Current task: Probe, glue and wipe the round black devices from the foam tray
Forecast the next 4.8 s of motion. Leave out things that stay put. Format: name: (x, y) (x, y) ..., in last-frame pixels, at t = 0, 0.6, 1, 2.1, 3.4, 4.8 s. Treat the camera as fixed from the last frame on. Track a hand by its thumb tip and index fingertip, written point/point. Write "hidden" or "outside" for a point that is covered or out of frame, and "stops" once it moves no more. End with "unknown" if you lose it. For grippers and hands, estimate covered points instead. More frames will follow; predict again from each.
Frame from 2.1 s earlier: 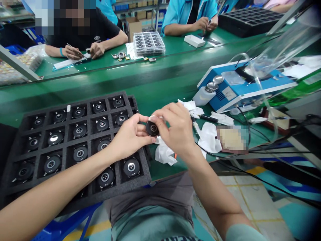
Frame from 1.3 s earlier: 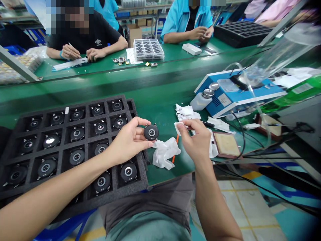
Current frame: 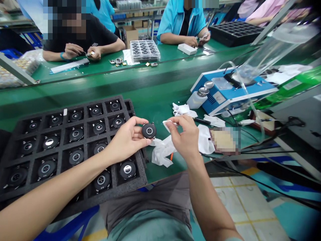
round black device: (149, 131) (143, 123) (134, 114) hidden hidden hidden
round black device: (100, 148) (100, 148) (99, 152) (98, 162) (146, 134) (143, 134)
small folded white wipe: (167, 125) (171, 121) (166, 118) (159, 123) stops
glue syringe: (192, 130) (192, 130) (192, 130) (192, 130) (192, 130) (177, 106)
thin black probe cable: (208, 157) (208, 157) (208, 157) (208, 157) (201, 150) (184, 144)
left hand: (154, 143)/(148, 125) (151, 134)/(142, 116) (142, 129)/(132, 107) (39, 232)/(40, 197) (158, 148)/(147, 125) (151, 145)/(141, 128)
right hand: (169, 122)/(168, 125) (175, 117)/(172, 118) (170, 115)/(165, 116) (101, 164)/(101, 159) (204, 145)/(207, 141) (242, 59)/(211, 95)

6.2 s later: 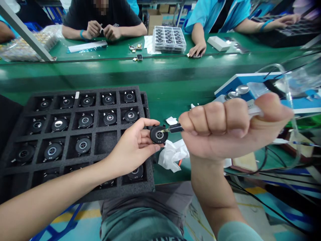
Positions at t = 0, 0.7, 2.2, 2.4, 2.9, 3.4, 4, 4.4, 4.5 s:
right hand: (268, 90)/(239, 134) (272, 87)/(237, 132) (267, 89)/(236, 132) (265, 89)/(239, 132) (266, 91)/(238, 132) (272, 89)/(240, 133) (282, 94)/(243, 132) (276, 89)/(244, 131) (278, 88)/(245, 131)

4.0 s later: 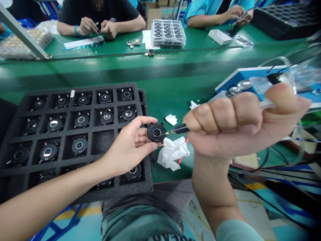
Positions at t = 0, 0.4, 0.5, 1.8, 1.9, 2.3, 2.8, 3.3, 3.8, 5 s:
right hand: (293, 87)/(246, 130) (286, 81)/(247, 129) (289, 80)/(247, 129) (303, 91)/(246, 129) (303, 89)/(248, 128) (304, 81)/(248, 128) (302, 86)/(247, 127) (299, 85)/(246, 128) (299, 78)/(245, 127) (271, 80)/(242, 128)

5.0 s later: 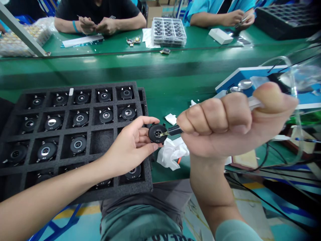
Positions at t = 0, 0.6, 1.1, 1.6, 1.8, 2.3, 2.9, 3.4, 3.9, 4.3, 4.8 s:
glue syringe: (206, 119) (208, 119) (211, 117) (211, 114) (227, 101) (247, 93) (265, 100) (206, 115) stops
right hand: (269, 81)/(240, 128) (291, 82)/(242, 131) (293, 82)/(247, 127) (294, 74)/(246, 122) unknown

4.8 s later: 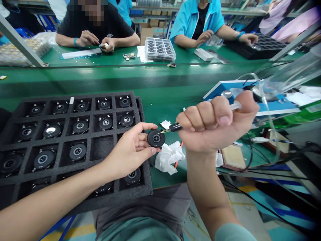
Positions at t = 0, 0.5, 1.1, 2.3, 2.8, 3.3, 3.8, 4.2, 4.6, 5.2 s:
round black device: (156, 138) (157, 138) (155, 137) (161, 123) (214, 119) (206, 116) (192, 111) (193, 110) stops
glue syringe: (198, 119) (197, 119) (199, 119) (190, 132) stops
thin black probe cable: (202, 156) (202, 156) (202, 156) (202, 156) (246, 177) (247, 145) (238, 113) (221, 121) stops
left hand: (162, 150)/(158, 130) (162, 151)/(158, 130) (161, 149)/(156, 129) (177, 138)/(157, 111) (222, 131)/(214, 110) (213, 131)/(205, 112) (204, 121)/(194, 105) (202, 120)/(196, 104) stops
right hand: (274, 84)/(220, 128) (279, 87)/(221, 128) (277, 94)/(224, 126) (245, 139)/(243, 125) (266, 179)/(248, 169) (264, 141)/(250, 137) (241, 102)/(231, 99) (225, 110)/(219, 109) (224, 111)/(218, 111) (225, 111)/(218, 112)

